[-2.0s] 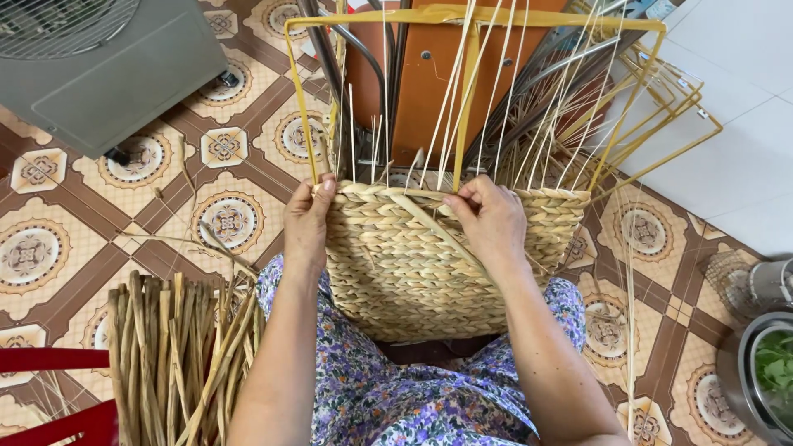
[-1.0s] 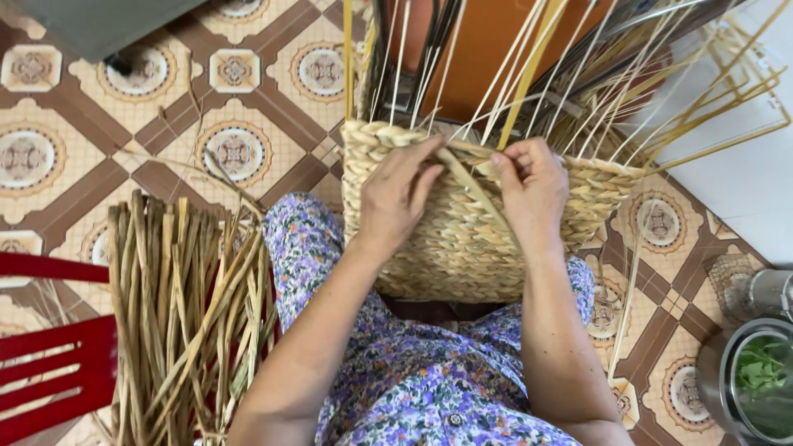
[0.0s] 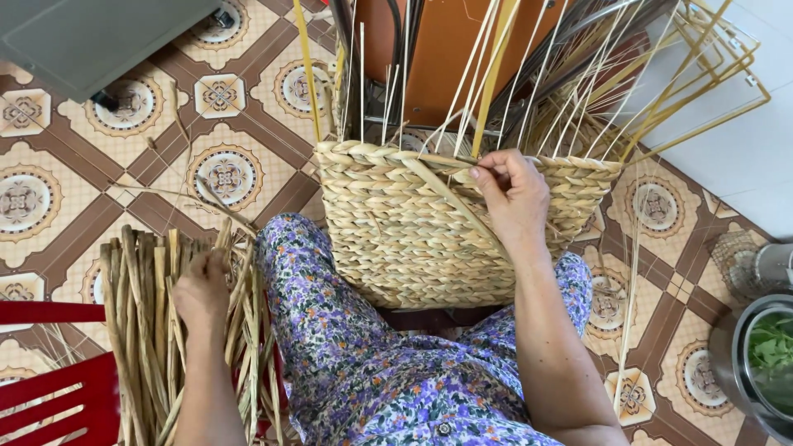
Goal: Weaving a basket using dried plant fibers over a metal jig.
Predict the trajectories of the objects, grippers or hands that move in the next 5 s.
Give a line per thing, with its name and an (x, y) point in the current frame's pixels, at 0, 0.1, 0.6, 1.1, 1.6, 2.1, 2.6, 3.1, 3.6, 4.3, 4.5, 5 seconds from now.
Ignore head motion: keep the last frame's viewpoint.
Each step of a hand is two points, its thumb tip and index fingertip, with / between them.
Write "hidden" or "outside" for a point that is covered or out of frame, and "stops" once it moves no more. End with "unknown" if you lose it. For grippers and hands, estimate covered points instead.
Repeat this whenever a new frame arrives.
flat dried fiber strand: (452, 202) (455, 198) (435, 183) (453, 200) (469, 214) (428, 178) (527, 98) (590, 143) (497, 162) (623, 193) (589, 208) (477, 204)
long dried fiber strand: (219, 248) (226, 242) (458, 219) (536, 278) (559, 204) (539, 221) (441, 174) (480, 213) (484, 213) (497, 139) (545, 166) (546, 122)
left hand: (216, 258)/(219, 261) (230, 236)/(237, 233) (451, 217)/(455, 216) (425, 157)/(424, 147) (412, 168)/(409, 164) (414, 136)/(405, 128) (427, 151)/(415, 147) (428, 147)/(427, 148) (430, 146)/(431, 131) (455, 155)/(447, 152) (439, 143)/(431, 143) (451, 134)/(446, 137)
right hand: (475, 170)/(483, 168) (481, 170)/(489, 168) (478, 214)/(478, 202) outside/(784, 186) (436, 161)/(439, 152) (427, 198)/(446, 182) (456, 161)/(452, 147) (465, 154)/(456, 143) (503, 166)/(520, 152) (490, 136)/(503, 121) (474, 160)/(474, 168) (508, 144)/(497, 142)

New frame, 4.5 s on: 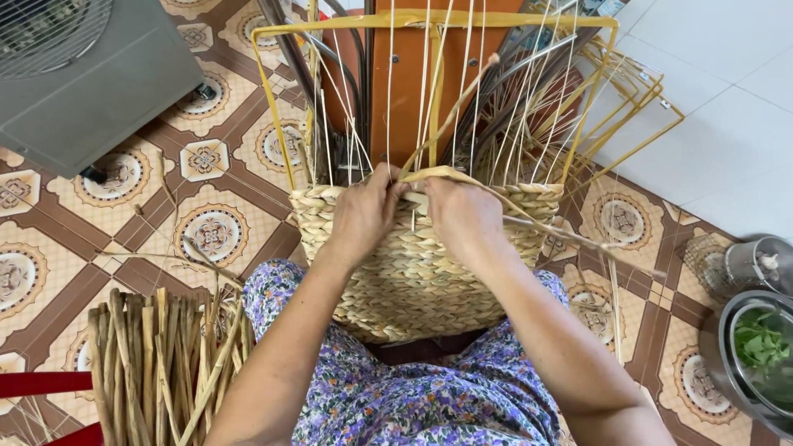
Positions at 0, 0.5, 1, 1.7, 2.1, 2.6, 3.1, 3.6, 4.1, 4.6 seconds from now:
flat dried fiber strand: (539, 227) (438, 234) (453, 244) (468, 256) (466, 253) (464, 250) (441, 226) (508, 127) (439, 86) (440, 113)
long dried fiber strand: (496, 195) (487, 157) (545, 181) (512, 175) (505, 188) (543, 225) (497, 227) (473, 260) (436, 213) (460, 267)
left hand: (401, 183)/(394, 184) (407, 175)/(404, 178) (425, 197)/(425, 185) (423, 186)/(425, 185) (425, 184)/(423, 181) (420, 182)/(425, 182) (420, 188)/(408, 164) (431, 190)/(417, 196) (416, 171)/(411, 181) (429, 184)/(431, 184)
right hand: (432, 195)/(435, 202) (457, 179)/(446, 178) (468, 167)/(473, 124) (540, 148)/(568, 110) (758, 164)/(753, 124) (446, 196)/(456, 194) (434, 243)/(449, 219) (458, 196)/(462, 187) (444, 173)/(440, 160) (453, 167)/(453, 160)

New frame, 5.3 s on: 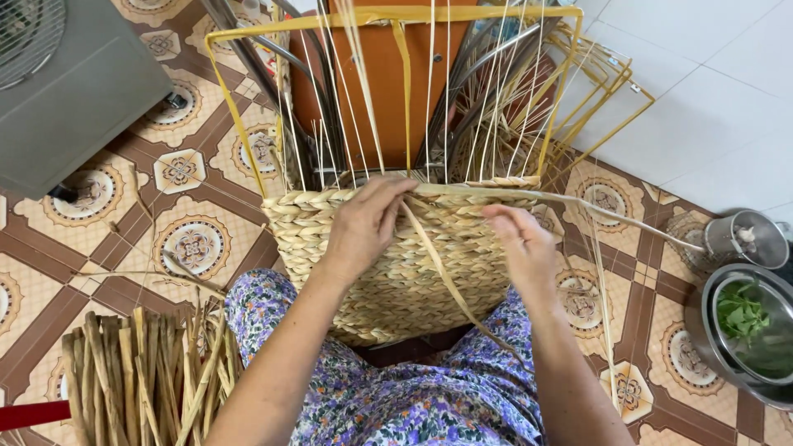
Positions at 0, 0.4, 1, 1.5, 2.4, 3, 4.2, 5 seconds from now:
flat dried fiber strand: (545, 196) (548, 192) (460, 218) (480, 230) (442, 208) (452, 216) (489, 193) hidden
long dried fiber strand: (446, 275) (448, 195) (517, 205) (544, 169) (455, 197) (465, 198) (487, 231) (499, 194)
left hand: (401, 193)/(410, 182) (419, 202)/(424, 194) (421, 187)/(417, 188) (431, 197)/(443, 182) (437, 177)/(445, 180) (435, 177)/(431, 176) (460, 190)/(467, 188) (477, 203)/(475, 191)
right hand: (499, 218)/(490, 212) (459, 214)/(462, 204) (446, 141)/(441, 143) (458, 191)/(464, 162) (457, 209)/(469, 196) (467, 232)/(482, 214) (496, 193)/(503, 177) (485, 203)/(491, 192)

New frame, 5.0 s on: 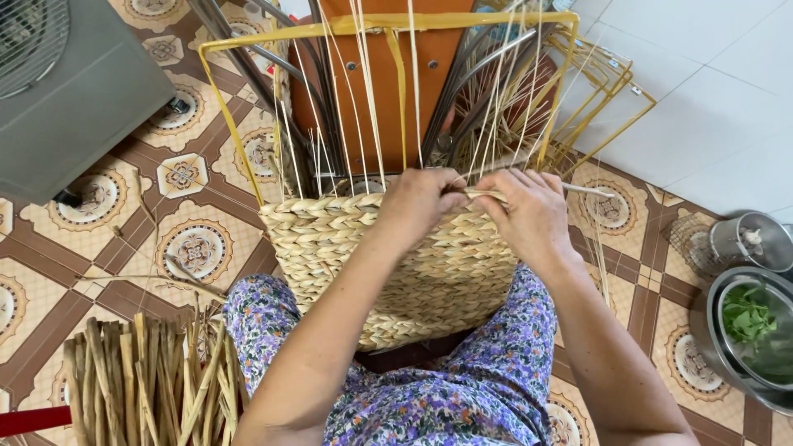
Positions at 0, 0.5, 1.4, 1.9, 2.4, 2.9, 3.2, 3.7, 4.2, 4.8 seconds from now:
woven basket on yellow metal frame: (400, 258) (399, 257) (393, 263) (391, 257) (403, 252) (403, 255) (408, 256) (405, 250) (393, 251) (395, 242)
long dried fiber strand: (489, 195) (517, 166) (491, 189) (480, 208) (481, 203) (485, 207) (490, 211) (521, 227) (508, 231) (502, 229)
long pale dried fiber strand: hidden hidden hidden hidden (189, 344) (188, 325) (313, 259) (577, 217) (536, 203) (597, 203)
left hand: (468, 204)/(466, 191) (457, 182)/(450, 186) (470, 194)/(478, 186) (434, 207)/(435, 184) (207, 349)/(189, 344) (189, 328)/(184, 328) (317, 261)/(328, 263) (459, 227)/(462, 213) (454, 190)/(451, 182) (456, 207)/(451, 204)
right hand: (476, 203)/(482, 192) (510, 161)/(506, 145) (482, 198)/(491, 183) (484, 191)/(498, 191) (493, 183)/(498, 182) (500, 187)/(503, 187) (513, 196)/(516, 188) (729, 216)/(720, 209) (607, 185)/(602, 184) (467, 192)/(464, 172)

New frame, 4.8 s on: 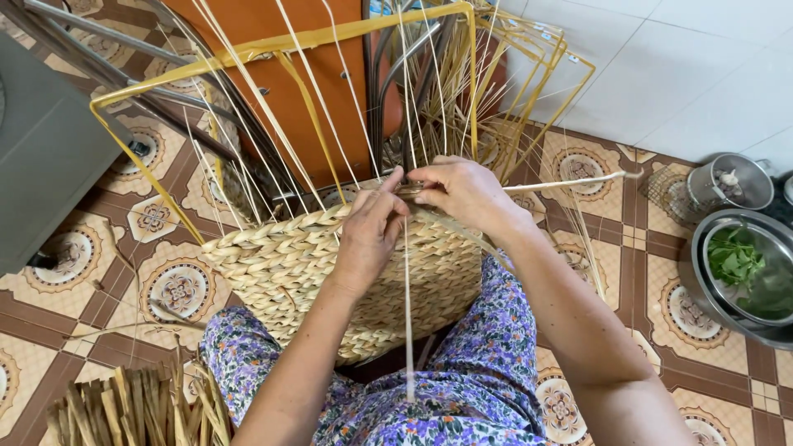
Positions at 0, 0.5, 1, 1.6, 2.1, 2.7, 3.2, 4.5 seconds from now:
long dried fiber strand: (458, 229) (420, 211) (485, 140) (451, 186) hidden hidden hidden hidden
long pale dried fiber strand: (545, 186) (516, 190) (430, 199) (480, 251) (439, 215) (445, 196) (550, 98) (532, 190)
left hand: (408, 215)/(401, 214) (403, 181)/(398, 176) (416, 190)/(410, 190) (429, 183)/(435, 179) (421, 195)/(413, 176) (424, 177)/(425, 173) (434, 181)/(424, 182) (440, 183)/(431, 161)
right hand: (417, 197)/(412, 178) (433, 224)/(441, 213) (430, 180)/(426, 167) (463, 192)/(467, 174) (441, 231)/(465, 199) (450, 210)/(452, 187) (461, 185)/(458, 174) (459, 234)/(464, 221)

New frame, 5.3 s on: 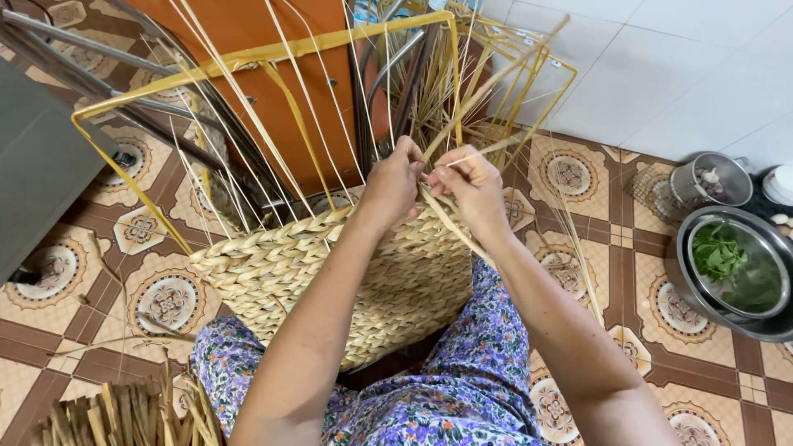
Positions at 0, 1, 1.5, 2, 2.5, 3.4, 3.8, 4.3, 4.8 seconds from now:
long pale dried fiber strand: (458, 232) (447, 213) (518, 100) (501, 99) (465, 179) (466, 193) (483, 183) (466, 179) (483, 189)
left hand: (420, 159)/(423, 168) (443, 170)/(439, 158) (445, 165)/(437, 169) (437, 169)/(432, 167) (438, 166)/(437, 171) (448, 165)/(441, 157) (465, 169)/(456, 172) (453, 159)/(445, 170) (451, 167)/(452, 169)
right hand: (439, 169)/(438, 167) (451, 235)/(458, 221) (470, 167)/(463, 160) (467, 158)/(464, 151) (466, 153)/(460, 148) (471, 205)/(469, 177) (498, 152)/(502, 148) (450, 133)/(457, 125) (476, 137)/(470, 128)

